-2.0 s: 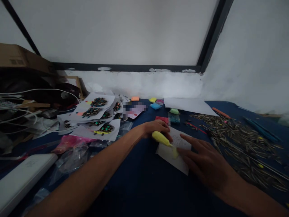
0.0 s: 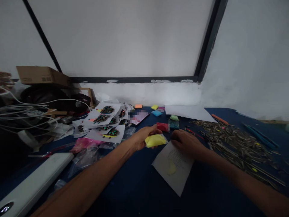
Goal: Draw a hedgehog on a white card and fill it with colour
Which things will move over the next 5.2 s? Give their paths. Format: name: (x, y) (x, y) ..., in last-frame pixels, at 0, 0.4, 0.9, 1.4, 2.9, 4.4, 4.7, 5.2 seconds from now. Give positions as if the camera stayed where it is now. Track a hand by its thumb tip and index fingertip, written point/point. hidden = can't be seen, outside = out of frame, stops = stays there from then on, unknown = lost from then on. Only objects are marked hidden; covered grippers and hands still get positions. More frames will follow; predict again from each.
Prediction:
white card with hedgehog drawing: (174, 166) (172, 152) (172, 155) stops
yellow packet of coloured sand: (160, 135) (159, 136) (163, 137) (161, 143) (170, 139) (178, 133) stops
right hand: (175, 139)/(173, 141) (184, 137)/(184, 141) (169, 139)/(174, 146) (169, 141)/(175, 150) (176, 130)/(180, 139) (188, 132)/(185, 130) (190, 132)/(185, 130) (187, 137)/(174, 131)

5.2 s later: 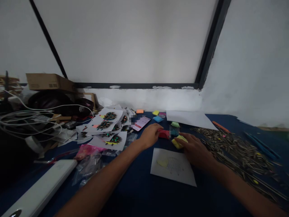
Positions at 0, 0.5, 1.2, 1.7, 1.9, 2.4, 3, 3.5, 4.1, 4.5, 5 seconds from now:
red packet of coloured sand: (164, 134) (166, 136) (160, 132) (160, 132) (160, 132) (163, 133) (161, 133) (163, 128) (164, 135) (172, 141) (166, 136)
left hand: (159, 132)/(164, 129) (163, 136)/(168, 136) (175, 101)/(179, 100) (179, 91)/(185, 90) (169, 116)/(172, 116) (159, 135)/(161, 132) (158, 137)/(162, 133) (163, 136)/(165, 129) (166, 135)/(166, 134) (176, 141)/(175, 142) (166, 132)/(167, 133)
right hand: (188, 145)/(175, 139) (187, 147)/(175, 139) (137, 172)/(127, 155) unknown

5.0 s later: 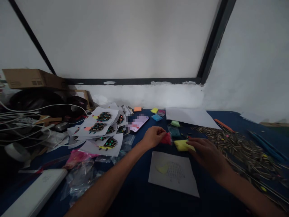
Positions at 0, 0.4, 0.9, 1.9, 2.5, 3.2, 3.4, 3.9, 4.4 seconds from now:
red packet of coloured sand: (166, 139) (163, 139) (165, 138) (172, 140) (175, 143) (176, 143) (173, 140) stops
left hand: (165, 133)/(167, 134) (162, 135)/(164, 135) (167, 136)/(169, 134) (176, 141)/(177, 141) (178, 143)/(178, 144) (180, 140)/(177, 140) (178, 138)/(179, 136) (180, 148)/(182, 139) (182, 138)/(180, 140)
right hand: (190, 148)/(185, 143) (189, 149)/(183, 145) (185, 147)/(181, 143) (181, 144)/(180, 148) (183, 140)/(185, 151) (184, 141)/(186, 146) (183, 144)/(185, 144) (184, 142)/(186, 144) (184, 145)/(183, 138)

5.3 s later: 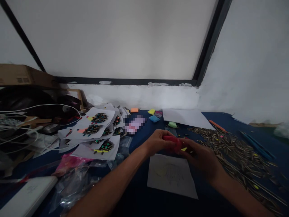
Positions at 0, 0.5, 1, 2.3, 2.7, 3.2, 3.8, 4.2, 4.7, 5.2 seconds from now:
red packet of coloured sand: (173, 144) (174, 146) (177, 148) (166, 141) (165, 142) (171, 144) (173, 148) (162, 140) (160, 139) (157, 138)
small red plastic strip: hidden hidden hidden (180, 139) (178, 143) (181, 147) (184, 153) (186, 158) hidden hidden
left hand: (179, 146)/(177, 141) (183, 142)/(179, 145) (183, 145)/(182, 145) (173, 136)/(172, 138) (171, 136)/(171, 137) (180, 142)/(180, 142) (183, 143)/(180, 144) (160, 137)/(162, 130) (164, 149)/(167, 152) (162, 153)/(166, 153)
right hand: (181, 149)/(177, 142) (179, 149)/(178, 144) (183, 146)/(182, 148) (189, 144)/(186, 142) (186, 145)/(183, 137) (184, 146)/(181, 141) (193, 143)/(192, 148) (186, 157)/(181, 158) (175, 168)/(169, 172) (177, 174)/(167, 175)

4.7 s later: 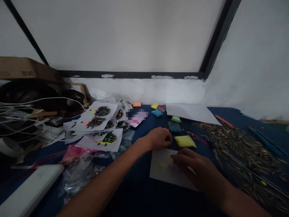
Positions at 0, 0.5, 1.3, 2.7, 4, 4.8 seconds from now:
small red plastic strip: hidden hidden (178, 157) (176, 163) hidden (185, 153)
left hand: (167, 143)/(170, 146) (166, 146)/(170, 147) (173, 144)/(171, 148) (169, 149)/(175, 149) (173, 174)/(176, 159) (174, 180)/(176, 161)
right hand: (179, 161)/(172, 165) (181, 167)/(170, 168) (181, 158)/(175, 154) (177, 162)/(174, 161) (177, 164)/(176, 167) (188, 148)/(184, 146)

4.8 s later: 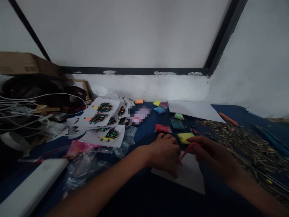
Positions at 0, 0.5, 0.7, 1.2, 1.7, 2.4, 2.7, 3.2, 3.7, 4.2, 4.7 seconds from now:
red packet of coloured sand: (163, 128) (163, 128) (163, 128) (163, 128) (163, 128) (163, 128) (163, 128) (162, 128) (172, 135) (175, 140) (178, 134)
small red plastic strip: (189, 149) (193, 147) (193, 148) (187, 149) (187, 151) (177, 144) (158, 125) (151, 127) hidden hidden hidden
left hand: (177, 176)/(179, 158) (185, 169)/(190, 145) (194, 161)/(199, 151) (189, 145)/(189, 144) (195, 158)/(194, 156) (184, 142)/(181, 145) (161, 119)/(161, 123) (155, 119)/(156, 126) (171, 133)/(170, 130) (174, 136)/(173, 138) (175, 131)/(175, 134)
right hand: (192, 145)/(187, 143) (194, 144)/(201, 149) (191, 146)/(196, 152) (187, 152)/(183, 149) (189, 151)/(189, 160) (193, 146)/(189, 150) (183, 141)/(186, 149) (167, 126)/(174, 133) (179, 131)/(181, 138) (183, 136)/(181, 141) (186, 131)/(187, 137)

